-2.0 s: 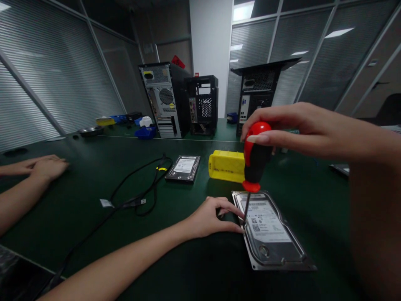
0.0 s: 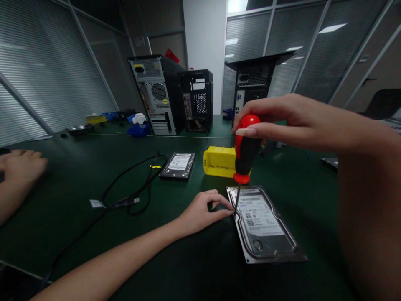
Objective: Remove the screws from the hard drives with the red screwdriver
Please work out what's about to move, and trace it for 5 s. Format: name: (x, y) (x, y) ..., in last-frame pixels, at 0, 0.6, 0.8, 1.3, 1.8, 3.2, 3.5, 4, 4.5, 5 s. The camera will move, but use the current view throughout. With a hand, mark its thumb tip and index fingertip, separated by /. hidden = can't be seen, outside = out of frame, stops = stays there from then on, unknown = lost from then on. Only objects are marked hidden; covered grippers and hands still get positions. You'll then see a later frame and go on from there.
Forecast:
right hand: (242, 135)/(237, 138) (244, 135)/(240, 139) (245, 136)/(240, 139) (246, 135)/(239, 138) (251, 134)/(239, 136) (244, 134)/(237, 138) stops

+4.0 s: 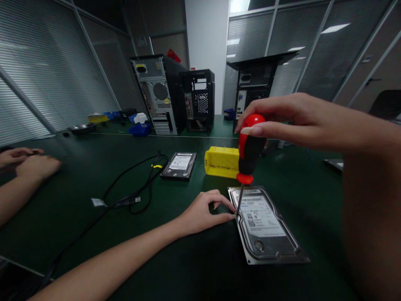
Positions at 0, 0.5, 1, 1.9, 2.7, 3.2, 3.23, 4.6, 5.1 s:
red and black screwdriver: (248, 160) (248, 160) (248, 160) (248, 160) (247, 160) (246, 161) (246, 161) (254, 170) (252, 170)
left hand: (235, 218)/(235, 213) (236, 220)/(236, 213) (235, 220)/(236, 214) (235, 220)/(235, 214) (236, 221)/(237, 215) (244, 222)/(238, 217) (244, 222)/(238, 217) (236, 215)/(235, 214) (236, 216)/(234, 215)
right hand: (248, 133)/(239, 136) (249, 133)/(239, 137) (249, 133)/(239, 136) (249, 135)/(239, 138) (246, 134)/(237, 138) (244, 134)/(238, 136) (244, 134)/(238, 136) (256, 156)/(239, 143) (258, 157)/(238, 143)

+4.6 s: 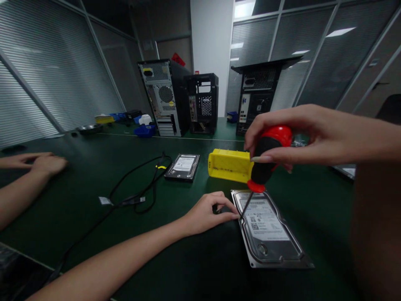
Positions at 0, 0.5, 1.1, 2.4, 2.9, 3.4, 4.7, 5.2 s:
left hand: (240, 217)/(239, 216) (240, 218)/(238, 217) (238, 219)/(239, 217) (238, 218)/(239, 217) (238, 218)/(239, 217) (238, 218)/(239, 217) (241, 217)/(232, 232) (240, 217)/(232, 234)
right hand: (263, 160)/(245, 147) (265, 160)/(245, 146) (263, 156)/(244, 143) (265, 157)/(248, 147) (264, 157)/(248, 145) (262, 156)/(246, 146) (256, 165)/(246, 149) (259, 162)/(248, 149)

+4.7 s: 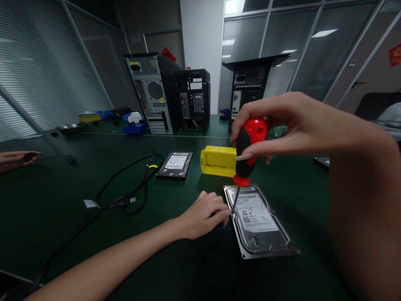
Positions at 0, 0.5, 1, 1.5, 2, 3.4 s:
left hand: (232, 213)/(224, 227) (232, 213)/(224, 230) (233, 214)/(223, 230) (232, 213)/(223, 230) (233, 214)/(223, 230) (232, 215)/(232, 213)
right hand: (243, 160)/(234, 144) (245, 156)/(236, 145) (250, 153)/(232, 145) (237, 153)/(235, 144) (227, 149)/(238, 137) (238, 144)/(241, 134)

